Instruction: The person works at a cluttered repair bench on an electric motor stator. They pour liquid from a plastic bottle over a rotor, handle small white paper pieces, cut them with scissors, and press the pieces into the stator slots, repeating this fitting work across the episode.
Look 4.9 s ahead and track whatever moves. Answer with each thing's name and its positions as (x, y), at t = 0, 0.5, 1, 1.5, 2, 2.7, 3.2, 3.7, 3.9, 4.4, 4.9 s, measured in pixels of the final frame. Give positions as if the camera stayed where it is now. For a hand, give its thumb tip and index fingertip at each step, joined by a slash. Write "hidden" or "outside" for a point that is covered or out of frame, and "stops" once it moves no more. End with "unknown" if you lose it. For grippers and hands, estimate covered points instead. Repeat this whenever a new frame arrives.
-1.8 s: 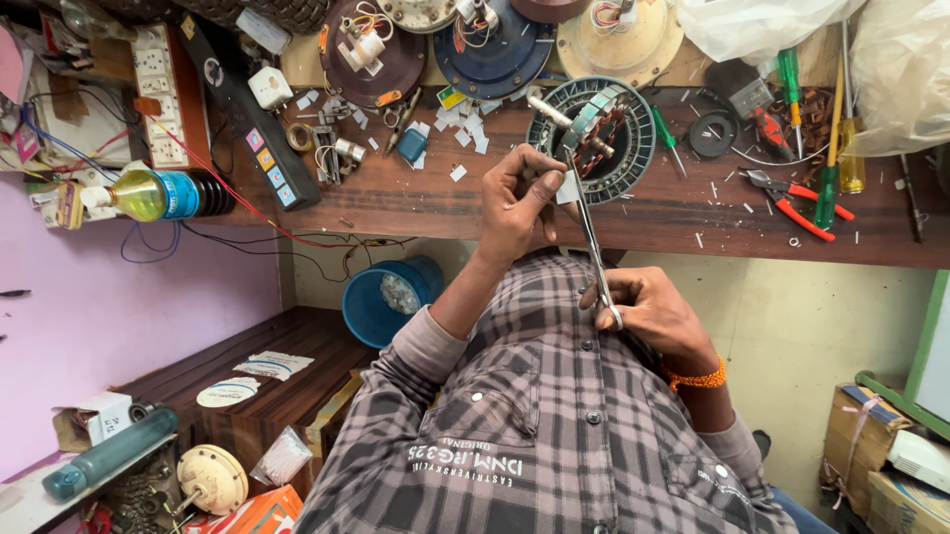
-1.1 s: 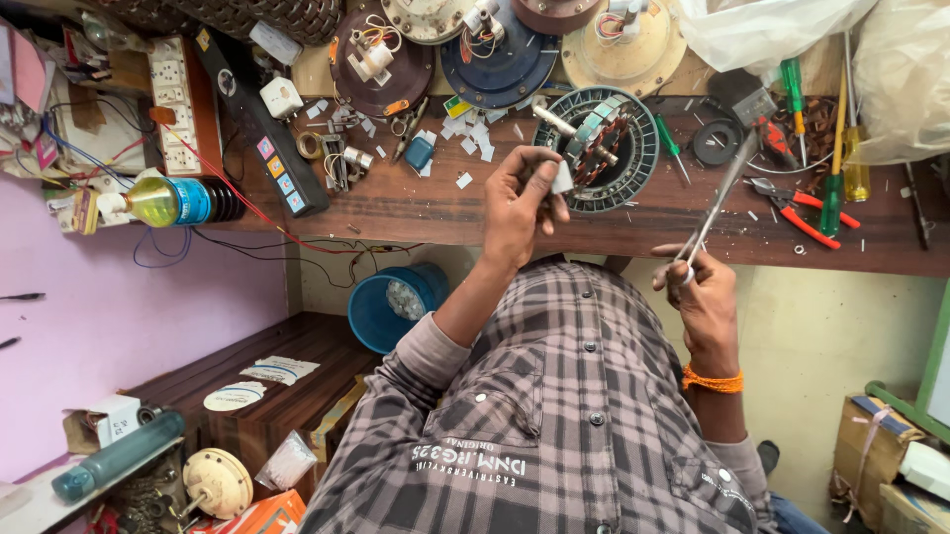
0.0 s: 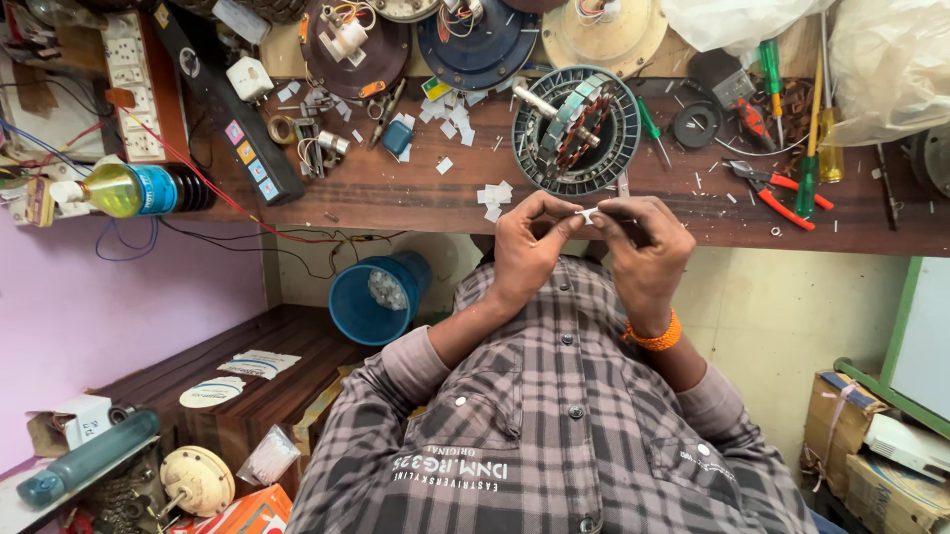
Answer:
teal motor stator with shaft: (574, 122) (574, 122) (574, 122) (574, 122) (573, 121) (566, 124) (563, 124) (560, 125) (562, 126) (555, 132) (555, 132)
small white paper piece: (588, 215) (594, 218) (589, 250) (588, 225) (574, 161) (565, 153) hidden hidden hidden hidden hidden
left hand: (579, 220)/(577, 214) (583, 222)/(584, 212) (582, 258)/(570, 253) (577, 222)/(573, 220) (556, 169)/(545, 125) (557, 166)/(553, 112) (563, 160)/(561, 105) (567, 162)/(563, 102) (570, 159)/(569, 105) (500, 203)/(489, 172) (498, 236)/(509, 222)
right hand: (598, 211)/(607, 201) (606, 215)/(610, 208) (602, 243)/(609, 240) (594, 230)/(599, 227) (581, 164)/(586, 161) (573, 142)/(584, 123) (583, 130)/(590, 119) (584, 133)/(592, 122) (595, 152)/(598, 143) (633, 215)/(633, 215) (624, 238)/(624, 238)

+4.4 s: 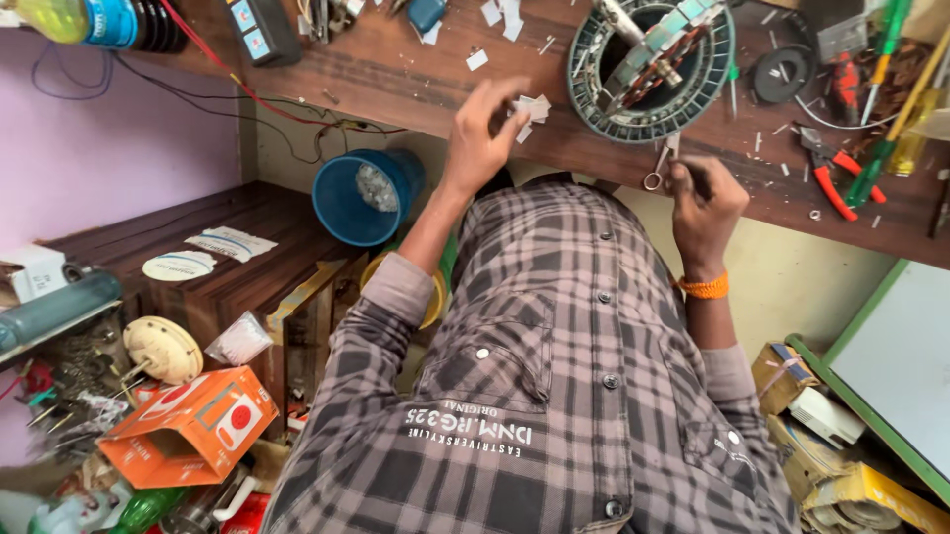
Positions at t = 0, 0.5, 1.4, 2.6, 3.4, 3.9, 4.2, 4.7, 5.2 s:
small white paper piece: (522, 132) (524, 152) (615, 192) (703, 193) (671, 205) (675, 148) (663, 155) (664, 201) (676, 197)
left hand: (532, 115)/(529, 75) (516, 154)/(534, 141) (609, 185)/(604, 175) (620, 172)/(630, 152) (635, 143)/(637, 133) (647, 148)/(664, 134) (643, 144)/(644, 138) (646, 201)/(655, 185) (653, 198)/(663, 185)
right hand: (676, 162)/(676, 162) (654, 184)/(654, 184) (616, 187)/(622, 185) (721, 176)/(715, 175) (683, 196)/(688, 189) (673, 152)/(676, 122) (670, 162)/(685, 141) (658, 194)/(672, 201) (668, 190)/(683, 197)

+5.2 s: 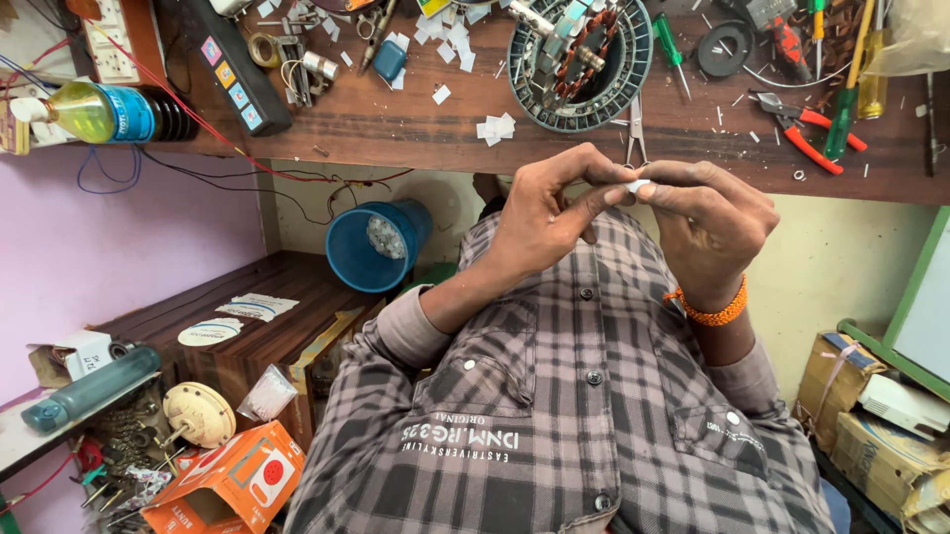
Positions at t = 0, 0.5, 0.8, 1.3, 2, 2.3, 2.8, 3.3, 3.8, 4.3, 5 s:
small white paper piece: (637, 185) (639, 178) (622, 166) (626, 152) (622, 154) (625, 171) (597, 188) (617, 161) (611, 155) (635, 120) hidden
left hand: (621, 192)/(628, 178) (624, 182)/(631, 174) (612, 168)/(611, 160) (613, 157)/(610, 149) (613, 163)/(613, 145) (618, 178)/(618, 159) (595, 193)/(597, 172) (606, 154)/(614, 136) (596, 164)/(599, 154) (582, 410)/(585, 400) (607, 344)/(594, 356)
right hand: (632, 181)/(645, 184) (639, 171)/(651, 177) (629, 169)/(639, 163) (629, 147)/(634, 140) (630, 149)/(628, 149) (628, 168)/(632, 171) (595, 188)/(605, 183) (638, 126)/(632, 109) (611, 156)/(629, 125) (628, 135)/(627, 100) (633, 107)/(621, 84)

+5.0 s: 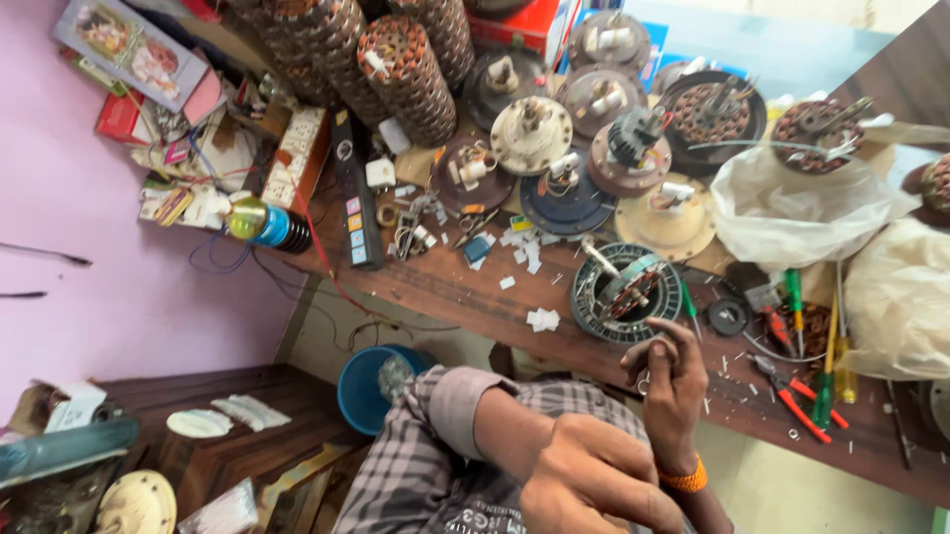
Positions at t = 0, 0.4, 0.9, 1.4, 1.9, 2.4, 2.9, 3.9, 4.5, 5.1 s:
small white paper piece: hidden hidden hidden hidden hidden (666, 391) outside hidden hidden (660, 388)
left hand: (644, 507)/(628, 521) (624, 520)/(637, 526) (599, 489)/(641, 497) (643, 488)/(622, 500) (655, 462)/(663, 464) (650, 414)/(650, 391) (625, 466)/(626, 430) (541, 492)/(592, 437) (640, 484)/(664, 465) (650, 388)/(654, 375)
right hand: (659, 341)/(651, 323) (688, 343)/(672, 333) (678, 339)/(663, 329) (680, 344)/(666, 335) (680, 341)/(668, 328) (656, 392)/(662, 383) outside outside outside (663, 407)/(673, 392)

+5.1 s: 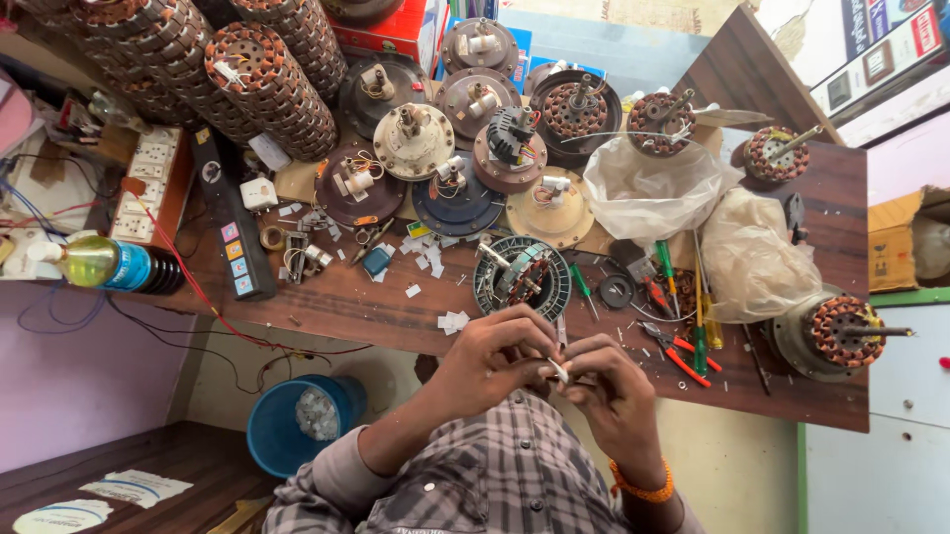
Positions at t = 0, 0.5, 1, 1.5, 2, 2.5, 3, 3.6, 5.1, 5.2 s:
steel scissors: (563, 329) (563, 329) (564, 344) (569, 340) (572, 343) (571, 344) (619, 370) (537, 382) (528, 361) (526, 362)
small white paper piece: (558, 369) (543, 362) (352, 179) (150, 50) (331, 203) (442, 271) (505, 288) (518, 327) (504, 315) (506, 318)
left hand: (549, 371)/(550, 359) (540, 379)/(538, 363) (351, 180)/(348, 155) (130, 14)/(126, 2) (335, 202)/(331, 185) (444, 275)/(444, 255) (492, 293)/(498, 275) (511, 317)/(515, 312) (499, 307)/(503, 300) (498, 309)/(502, 302)
right hand: (565, 387)/(572, 371) (550, 366)/(549, 359) (556, 365)/(561, 356) (558, 360)/(569, 351) (570, 357)/(578, 352) (557, 378)/(586, 342) (592, 398)/(594, 379) (539, 469)/(510, 420) (531, 452)/(512, 414) (532, 454)/(512, 415)

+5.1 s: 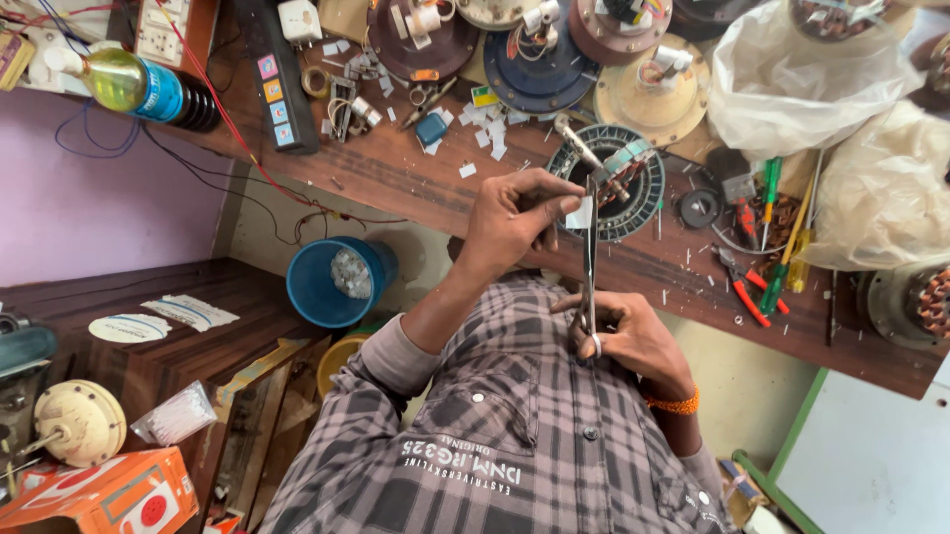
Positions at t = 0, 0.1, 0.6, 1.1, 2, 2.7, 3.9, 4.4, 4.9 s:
steel scissors: (591, 267) (589, 269) (581, 274) (583, 277) (587, 273) (587, 273) (607, 258) (614, 266) (645, 252)
small white paper piece: (577, 212) (579, 216) (569, 220) (574, 221) (580, 216) (581, 215) (595, 200) (590, 223) (577, 227)
left hand: (574, 202)/(579, 194) (572, 204)/(578, 197) (563, 208)/(569, 203) (569, 209)/(572, 205) (574, 204)/(579, 199) (576, 203)/(581, 197) (590, 187)/(598, 180) (583, 211)/(589, 203) (564, 221)/(568, 210)
right hand: (572, 356)/(558, 315) (572, 359)/(557, 316) (568, 362)/(553, 324) (569, 364)/(555, 328) (570, 363)/(556, 322) (570, 357)/(559, 326) (592, 339)/(586, 320) (613, 351)/(609, 336) (641, 322)/(632, 314)

